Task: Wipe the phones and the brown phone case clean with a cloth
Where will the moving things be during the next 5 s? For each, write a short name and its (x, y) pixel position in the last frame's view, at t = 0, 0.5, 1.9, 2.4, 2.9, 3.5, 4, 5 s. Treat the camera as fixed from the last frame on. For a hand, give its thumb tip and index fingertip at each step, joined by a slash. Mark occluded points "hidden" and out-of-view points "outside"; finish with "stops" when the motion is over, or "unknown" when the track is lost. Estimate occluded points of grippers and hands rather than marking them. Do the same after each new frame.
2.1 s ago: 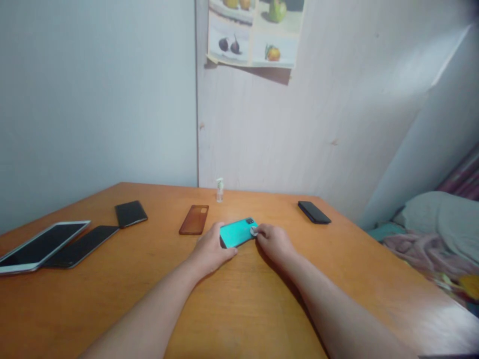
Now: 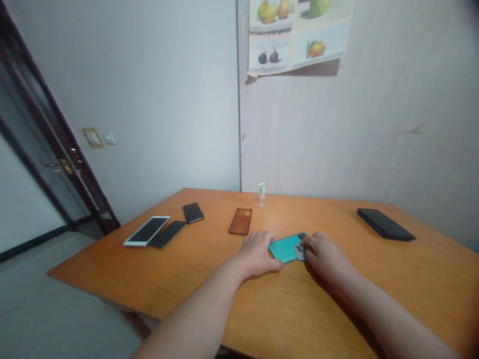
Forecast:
small gray cleaning cloth: (301, 252) (309, 250) (297, 248) (287, 255) (299, 241) (276, 253) (273, 247) (285, 242)
left hand: (283, 266)/(277, 244) (286, 270)/(277, 246) (282, 264)/(276, 243) (286, 268)/(277, 245) (285, 268)/(276, 244) (285, 266)/(275, 245) (280, 262)/(275, 243) (281, 263)/(273, 232)
right hand: (308, 250)/(302, 249) (310, 245)/(309, 248) (300, 250)/(294, 249) (290, 256)/(283, 254) (300, 249)/(296, 243) (284, 263)/(277, 250) (281, 255)/(273, 244) (288, 247)/(283, 238)

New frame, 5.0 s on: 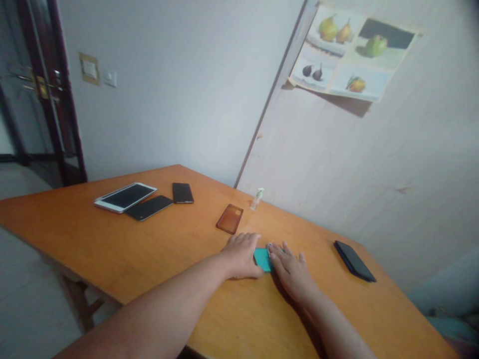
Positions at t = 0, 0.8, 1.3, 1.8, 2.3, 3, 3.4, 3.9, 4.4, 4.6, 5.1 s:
teal smartphone: (267, 260) (273, 257) (272, 261) (277, 258) (277, 257) (272, 256) (272, 255) (271, 254) (273, 255) (274, 255) (270, 255)
small gray cleaning cloth: (269, 251) (264, 258) (275, 257) (267, 261) (268, 259) (297, 255) (293, 256) (295, 255) (280, 257) (270, 258) (288, 251)
left hand: (261, 271)/(261, 239) (263, 272)/(261, 242) (262, 272)/(262, 242) (262, 271)/(261, 243) (261, 270)/(262, 241) (257, 265)/(259, 240) (257, 265)/(259, 239) (256, 263)/(258, 239) stops
right hand: (271, 257)/(267, 247) (267, 274)/(262, 257) (273, 276)/(273, 258) (267, 282)/(265, 264) (266, 281)/(264, 264) (281, 267)/(289, 259) (276, 270)/(285, 259) (279, 269)/(287, 259) (272, 269)/(273, 263) (269, 272)/(264, 267) (280, 259)/(278, 253)

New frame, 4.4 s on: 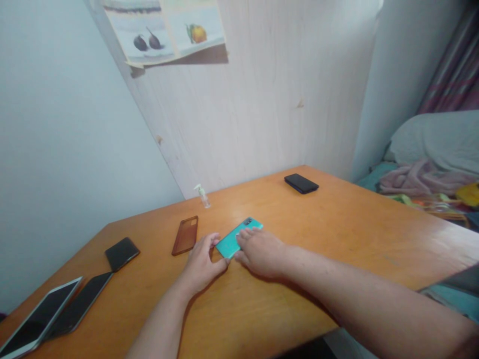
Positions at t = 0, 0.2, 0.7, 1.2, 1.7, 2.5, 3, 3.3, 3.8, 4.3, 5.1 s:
small gray cleaning cloth: (239, 237) (229, 246) (245, 224) (248, 221) (240, 227) (227, 239) (227, 257) (226, 252) (234, 253) (237, 240) (248, 223)
left hand: (225, 259)/(220, 237) (226, 260)/(220, 237) (224, 260)/(220, 238) (225, 260)/(220, 238) (225, 260)/(220, 238) (228, 260)/(215, 229) (231, 261)/(216, 228) (231, 261)/(217, 229) stops
right hand: (234, 255)/(239, 245) (230, 261)/(232, 256) (240, 238)/(241, 232) (243, 230)/(246, 222) (234, 240)/(234, 228) (230, 247)/(226, 237) (230, 262)/(225, 257) (231, 258)/(226, 251) (237, 258)/(233, 252) (241, 247)/(237, 237) (248, 230)/(248, 220)

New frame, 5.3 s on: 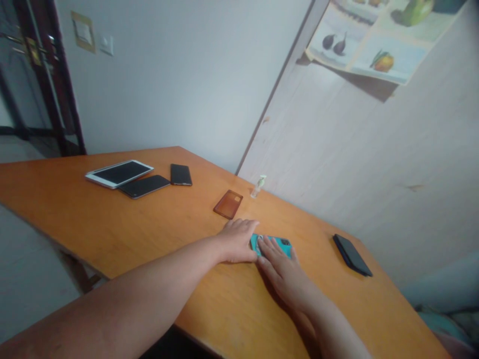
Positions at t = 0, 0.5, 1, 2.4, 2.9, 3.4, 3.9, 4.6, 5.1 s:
small gray cleaning cloth: (260, 242) (266, 253) (282, 257) (286, 243) (281, 238) (264, 238) (257, 248) (290, 251) (281, 250)
left hand: (257, 255)/(259, 225) (255, 255)/(258, 236) (254, 254)/(258, 237) (256, 254)/(258, 237) (255, 255)/(259, 234) (256, 252)/(258, 226) (256, 253)/(258, 229) (255, 253)/(257, 236) (261, 246)/(266, 231)
right hand: (262, 259)/(260, 241) (265, 274)/(266, 251) (276, 270)/(277, 261) (284, 249)/(283, 243) (278, 244)/(279, 235) (265, 248)/(263, 234) (263, 259)/(257, 242) (294, 253)/(291, 256) (281, 247)/(282, 242)

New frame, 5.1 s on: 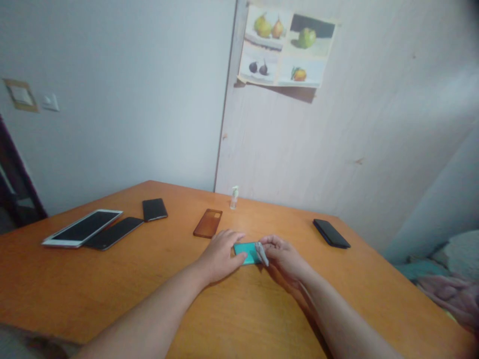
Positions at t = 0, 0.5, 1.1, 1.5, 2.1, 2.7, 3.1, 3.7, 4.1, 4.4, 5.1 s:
teal smartphone: (251, 253) (253, 252) (251, 267) (250, 264) (252, 264) (256, 263) (255, 263) (258, 264) (257, 263) (252, 261) (254, 260)
small gray cleaning cloth: (262, 253) (236, 243) (224, 242) (229, 263) (237, 264) hidden hidden hidden hidden hidden hidden
left hand: (245, 256)/(247, 240) (237, 245)/(241, 239) (224, 242)/(227, 238) (231, 270)/(232, 273) (236, 268)/(240, 267) (256, 282)/(244, 259) (267, 286)/(252, 257) (266, 283)/(253, 254) (271, 284)/(260, 254) (276, 283)/(264, 256) (262, 279)/(252, 251)
right hand: (261, 251)/(262, 245) (275, 249)/(269, 234) (272, 288)/(269, 264) (268, 285)/(265, 261) (266, 289)/(265, 261) (267, 288)/(265, 260) (267, 284)/(265, 259) (271, 287)/(266, 260) (270, 285)/(268, 259) (268, 283)/(266, 257) (267, 283)/(267, 257)

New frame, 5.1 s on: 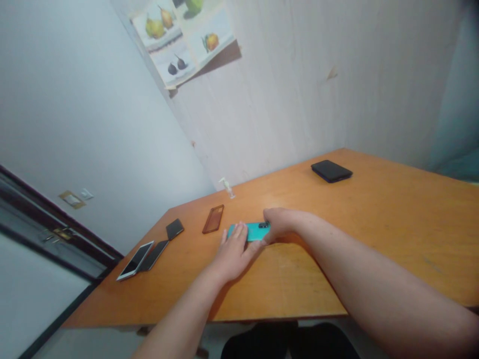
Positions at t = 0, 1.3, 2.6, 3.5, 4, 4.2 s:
left hand: (258, 245)/(249, 226) (268, 261)/(261, 232) (253, 235)/(243, 222) (249, 248)/(236, 225) (265, 263)/(260, 229) unknown

